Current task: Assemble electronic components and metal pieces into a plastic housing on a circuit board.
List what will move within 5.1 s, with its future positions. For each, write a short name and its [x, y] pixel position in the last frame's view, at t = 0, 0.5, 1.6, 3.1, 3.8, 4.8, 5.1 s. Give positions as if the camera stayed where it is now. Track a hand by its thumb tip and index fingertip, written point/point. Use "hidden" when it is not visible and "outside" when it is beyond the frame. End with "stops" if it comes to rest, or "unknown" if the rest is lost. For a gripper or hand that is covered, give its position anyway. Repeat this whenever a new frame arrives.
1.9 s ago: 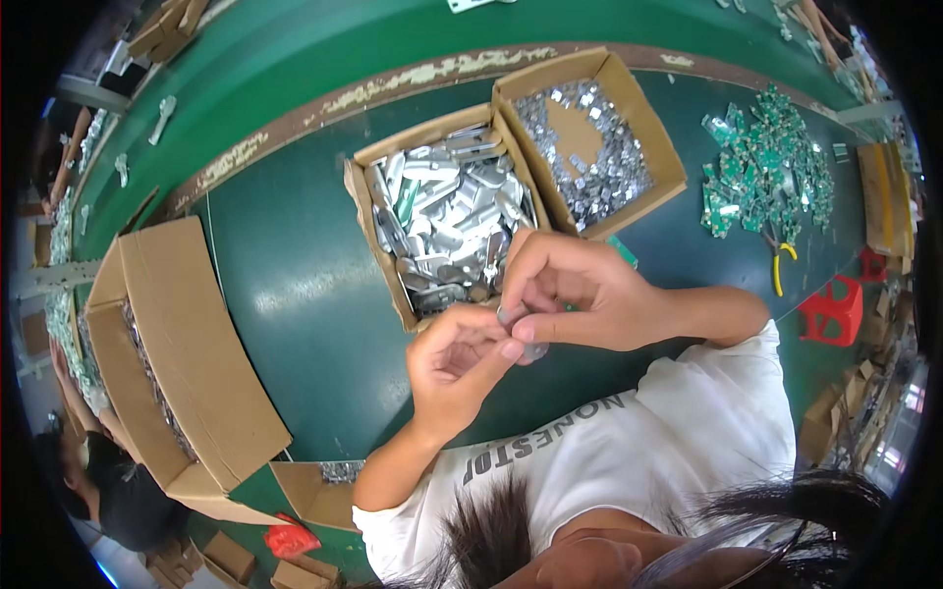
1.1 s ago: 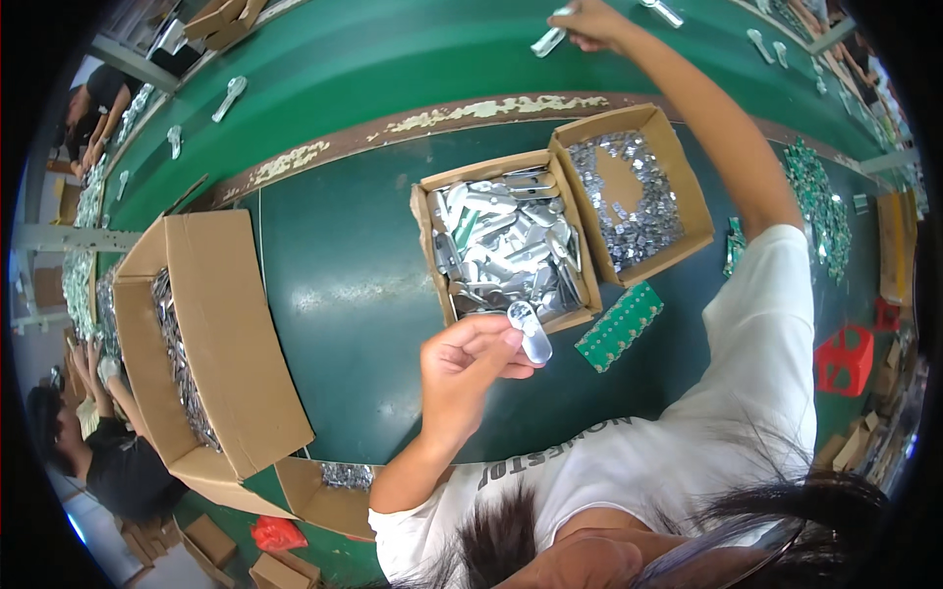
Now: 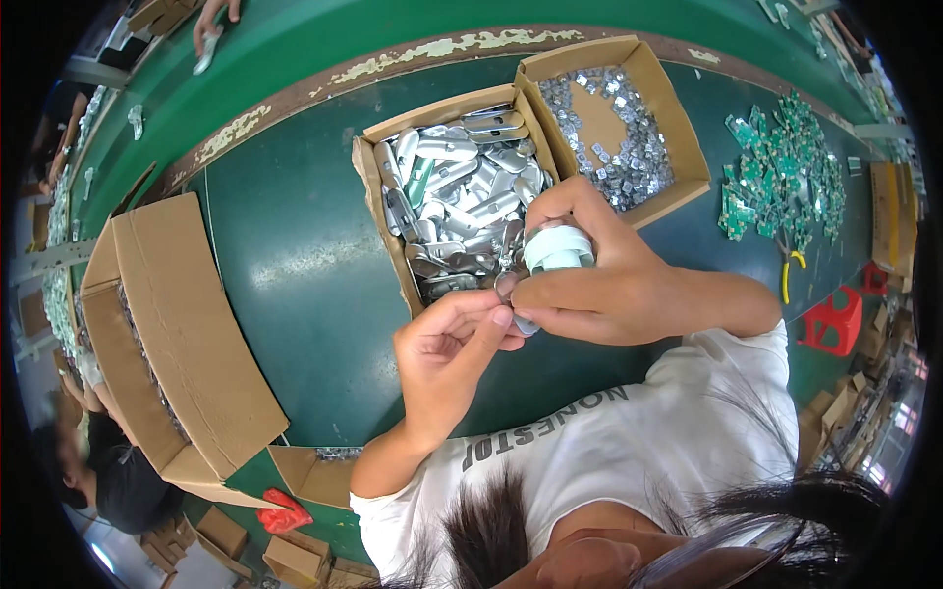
pale green plastic fan housing: [558, 253] [516, 286] [532, 276] [581, 304] [646, 296] [811, 224] [801, 216]
oblong silver cover plate: [517, 309] hidden [531, 334] [558, 339] [604, 300] hidden hidden
left hand: [499, 314]/[505, 297] [505, 318]/[515, 300] [543, 346]/[528, 306] [555, 357]/[500, 311] [603, 326]/[597, 321] [712, 220]/[719, 198] [713, 197]/[718, 160]
right hand: [537, 312]/[529, 302] [500, 287]/[474, 244] [502, 330]/[474, 294] [582, 346]/[572, 304] [616, 309]/[616, 264] [767, 216]/[764, 210] [754, 208]/[752, 205]

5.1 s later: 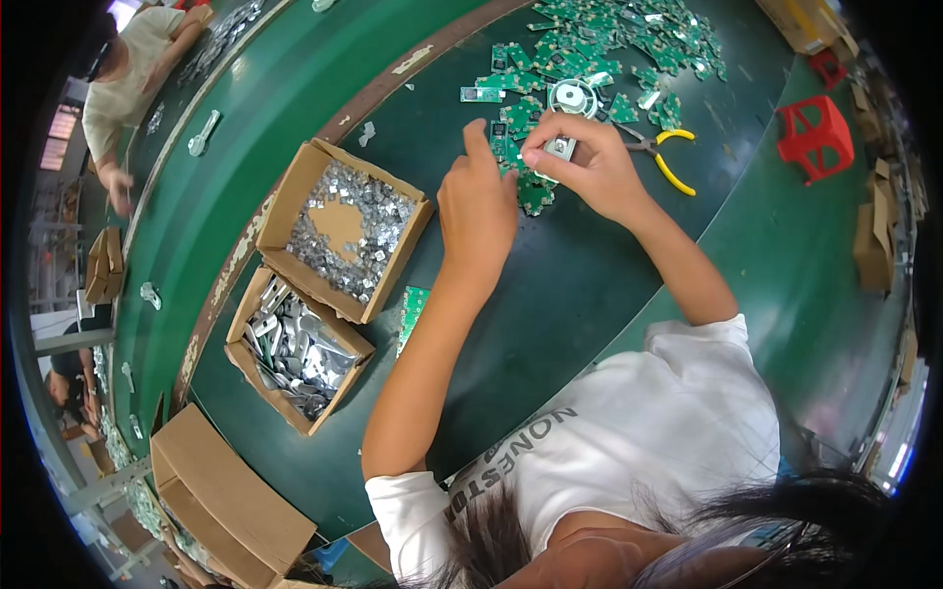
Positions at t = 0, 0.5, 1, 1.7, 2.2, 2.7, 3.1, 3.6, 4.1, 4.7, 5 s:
pale green plastic fan housing: [566, 121] [485, 239] [411, 337] [391, 333] [394, 338] [401, 333] [406, 333] [388, 338] [377, 343] [380, 350] [376, 367]
small green circuit board: [502, 147] [387, 352] [342, 410] [341, 399] [346, 402] [349, 402] [348, 400] [347, 403] [346, 403] [325, 415] [352, 444]
left hand: [508, 173]/[479, 139] [418, 335]/[402, 338] [389, 397]/[369, 399] [389, 390]/[372, 400] [396, 390]/[377, 402] [397, 389]/[380, 405] [394, 388]/[379, 399] [389, 390]/[379, 398] [391, 391]/[382, 404] [363, 395]/[352, 396] [388, 416]/[376, 415]
right hand: [529, 158]/[529, 154] [449, 325]/[450, 315] [397, 400]/[381, 395] [384, 388]/[389, 386] [387, 397]/[392, 394] [387, 392]/[391, 388] [390, 396]/[394, 392] [385, 404]/[391, 397] [384, 405]/[390, 397] [394, 390]/[338, 377] [386, 406]/[335, 402]

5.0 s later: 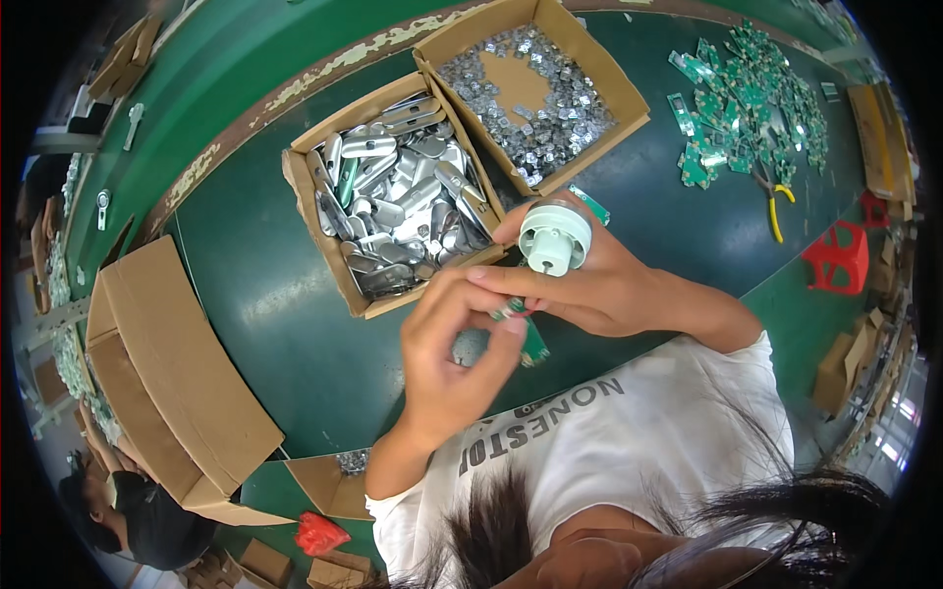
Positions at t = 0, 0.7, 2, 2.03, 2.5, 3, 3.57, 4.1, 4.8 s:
pale green plastic fan housing: [553, 246] [524, 251] [519, 237] [523, 238] [526, 247] [530, 262] [538, 253] [539, 259] [538, 267]
small green circuit board: [523, 333] [521, 330] [514, 300] [517, 302] [537, 309] [547, 325] [541, 317] [546, 318] [554, 323]
left hand: [513, 316]/[502, 308] [511, 326]/[493, 323] [497, 304]/[482, 304] [499, 305]/[484, 305] [518, 320]/[506, 315] [533, 320]/[531, 317] [527, 310]/[523, 306] [519, 309]/[516, 301] [526, 308]/[518, 300]
right hand: [520, 301]/[474, 271] [538, 277]/[530, 224] [558, 259]/[537, 197] [557, 258]/[530, 191] [543, 282]/[535, 274] [542, 292]/[532, 290] [548, 286]/[538, 280] [548, 288]/[538, 281] [545, 290]/[542, 287]

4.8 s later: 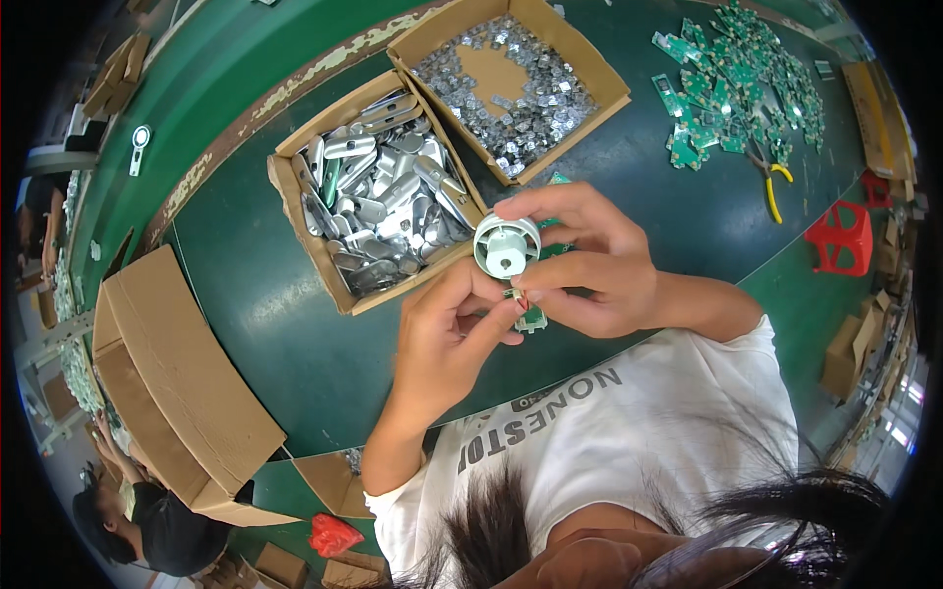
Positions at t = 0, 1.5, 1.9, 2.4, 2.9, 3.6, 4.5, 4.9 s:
pale green plastic fan housing: [508, 256] [500, 248] [498, 252] [421, 281] [453, 167] outside stops
small green circuit board: [528, 314] [517, 303] [513, 316] hidden hidden outside stops
left hand: [513, 301]/[504, 292] [531, 308]/[483, 251] [523, 322]/[483, 243] [450, 325]/[456, 274] [497, 321]/[448, 267] [328, 300]/[329, 289] [293, 298]/[293, 286] [311, 301]/[278, 285]
right hand: [528, 281]/[524, 278] [527, 298]/[516, 253] [524, 295]/[521, 262] [532, 327]/[520, 292] [481, 164]/[477, 145] outside outside outside

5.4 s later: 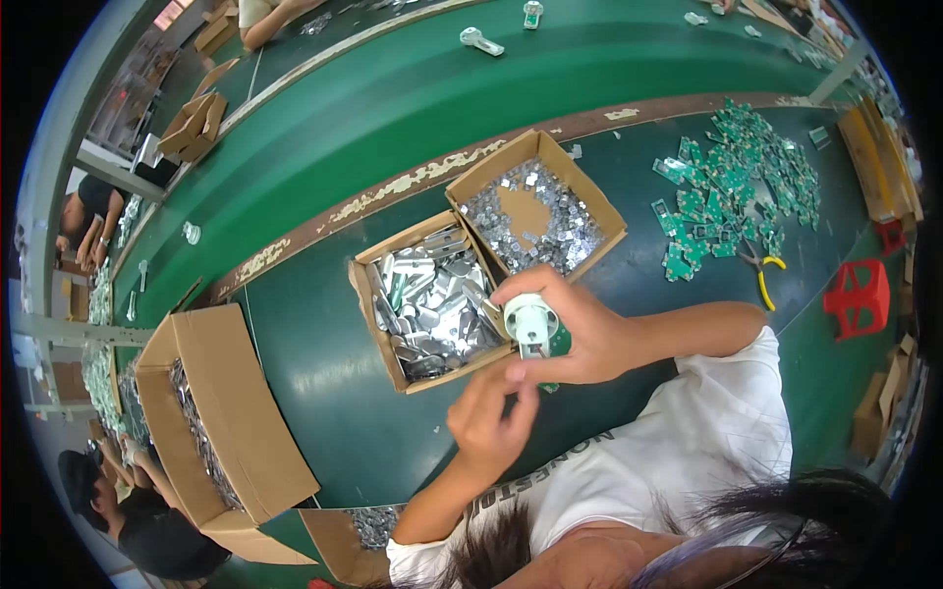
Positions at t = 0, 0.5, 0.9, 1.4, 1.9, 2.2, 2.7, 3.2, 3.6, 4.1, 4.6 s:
pale green plastic fan housing: [532, 325] [553, 310] [625, 329] [723, 271] [748, 265] [654, 304] [527, 320] [530, 308] [516, 319] [525, 302] [598, 270]
small green circuit board: hidden hidden [664, 214] [664, 214] [669, 250] [558, 404] [520, 406] [507, 389] [503, 389] [527, 314] [529, 335]
left hand: [534, 379]/[524, 367] [571, 376]/[557, 363] [582, 398]/[582, 388] [649, 309]/[652, 288] [667, 258]/[656, 247] [573, 387]/[567, 364] [537, 389]/[528, 375] [511, 393]/[487, 350] [506, 385]/[497, 373] [508, 378]/[496, 369] [524, 327]/[509, 307]
right hand: [511, 370]/[497, 300] [549, 333]/[516, 310] [604, 361]/[582, 338] [697, 291]/[679, 281] [695, 288]/[694, 284] [598, 355]/[599, 344] [540, 375]/[531, 356] [541, 372]/[542, 364] [528, 385]/[527, 375] [542, 353]/[544, 349] [588, 311]/[594, 304]

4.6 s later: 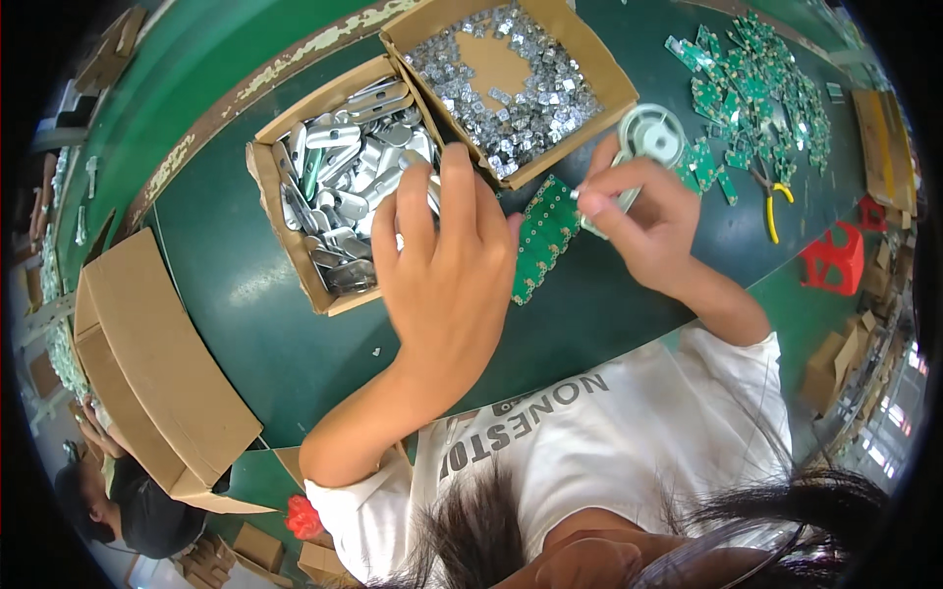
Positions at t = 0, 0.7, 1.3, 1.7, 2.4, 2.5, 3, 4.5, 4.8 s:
pale green plastic fan housing: [642, 152] [598, 177] [581, 208] [577, 208] [566, 215] [566, 214] [562, 216] [562, 221] [553, 221]
small green circuit board: [494, 234] [497, 280] [515, 284] [514, 275] [520, 271] [520, 269] [522, 275] [530, 289] [526, 283]
left hand: [485, 220]/[466, 193] [483, 289]/[474, 286] [519, 289]/[505, 286] [523, 281]/[506, 283] [515, 279]/[509, 268] [516, 280]/[510, 270] [511, 280]/[508, 266] [512, 297]/[510, 274] [512, 290]/[508, 271]
right hand: [581, 208]/[590, 200] [566, 247]/[566, 241] [537, 292]/[543, 282] [533, 287]/[546, 282] [531, 296]/[540, 290] [530, 296]/[539, 291] [531, 300]/[539, 289] [537, 313]/[549, 305] [537, 310]/[548, 298]

